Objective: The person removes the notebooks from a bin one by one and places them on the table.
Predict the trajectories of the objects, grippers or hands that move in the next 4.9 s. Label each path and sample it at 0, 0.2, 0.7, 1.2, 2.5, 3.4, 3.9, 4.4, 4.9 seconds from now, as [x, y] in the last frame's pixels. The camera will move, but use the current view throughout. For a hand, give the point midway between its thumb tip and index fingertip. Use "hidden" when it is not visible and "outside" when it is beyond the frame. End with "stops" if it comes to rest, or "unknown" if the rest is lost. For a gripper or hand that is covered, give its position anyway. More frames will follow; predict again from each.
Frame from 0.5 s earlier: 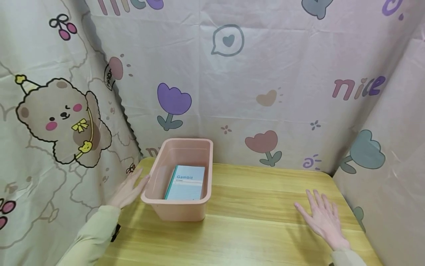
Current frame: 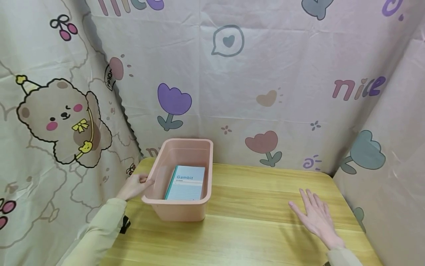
pink plastic bin: [179, 180] [180, 180] [182, 182] [189, 190] [201, 203] [207, 206] stops
blue Gambit notebook: [185, 185] [185, 185] [186, 188] [192, 196] [202, 208] [207, 213] stops
left hand: [146, 181] [145, 183] [147, 189] [152, 198] [164, 211] [170, 213] stops
right hand: [295, 198] [293, 198] [293, 199] [287, 199] [237, 188] [197, 180] [189, 179] [193, 188] [194, 198]

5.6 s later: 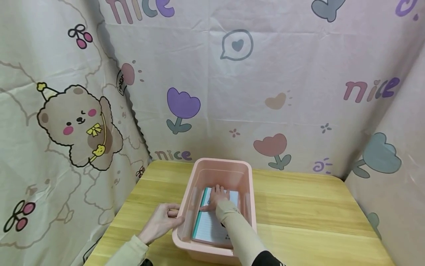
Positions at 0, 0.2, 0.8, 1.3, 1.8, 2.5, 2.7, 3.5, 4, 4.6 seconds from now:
blue Gambit notebook: [216, 216] [216, 216] [215, 215] [216, 214] [216, 213] [218, 209] [217, 208] [220, 193] [228, 179] [255, 176]
right hand: [202, 201] [202, 200] [202, 200] [201, 201] [198, 200] [201, 191] [199, 190] [198, 173] [202, 160] [230, 154]

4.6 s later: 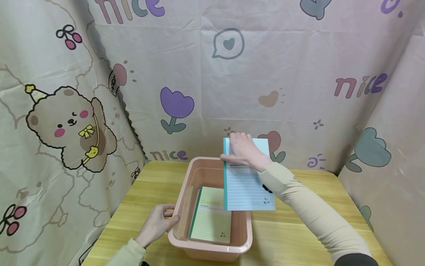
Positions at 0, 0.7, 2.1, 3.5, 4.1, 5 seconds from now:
blue Gambit notebook: [248, 173] [283, 193] [278, 212] stops
right hand: [223, 152] [261, 172] [255, 192] [254, 181] [252, 173] [210, 180]

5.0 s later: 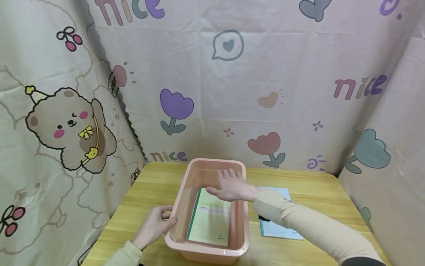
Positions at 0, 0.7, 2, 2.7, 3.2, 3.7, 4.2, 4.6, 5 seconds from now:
right hand: [209, 181] [193, 182] [197, 198] [195, 201] stops

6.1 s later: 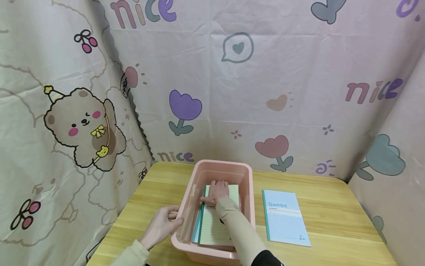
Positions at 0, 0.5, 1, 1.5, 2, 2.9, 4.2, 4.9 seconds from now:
green Gambit notebook: [219, 214] [221, 210] [222, 203] [223, 194] [230, 182] [304, 208] [335, 225] [328, 223]
right hand: [203, 196] [203, 191] [200, 185] [200, 173] [207, 160] [279, 183] [308, 203] [302, 195]

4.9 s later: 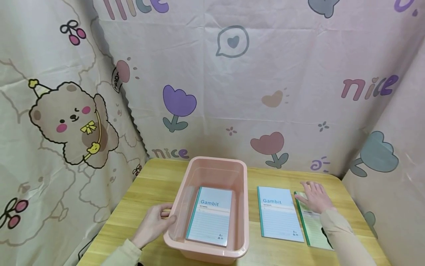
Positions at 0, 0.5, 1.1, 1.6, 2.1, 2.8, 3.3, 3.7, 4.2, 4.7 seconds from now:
right hand: [297, 191] [293, 189] [278, 183] [255, 175] [224, 173] [197, 179] [194, 182] [194, 188] [196, 197] [197, 200]

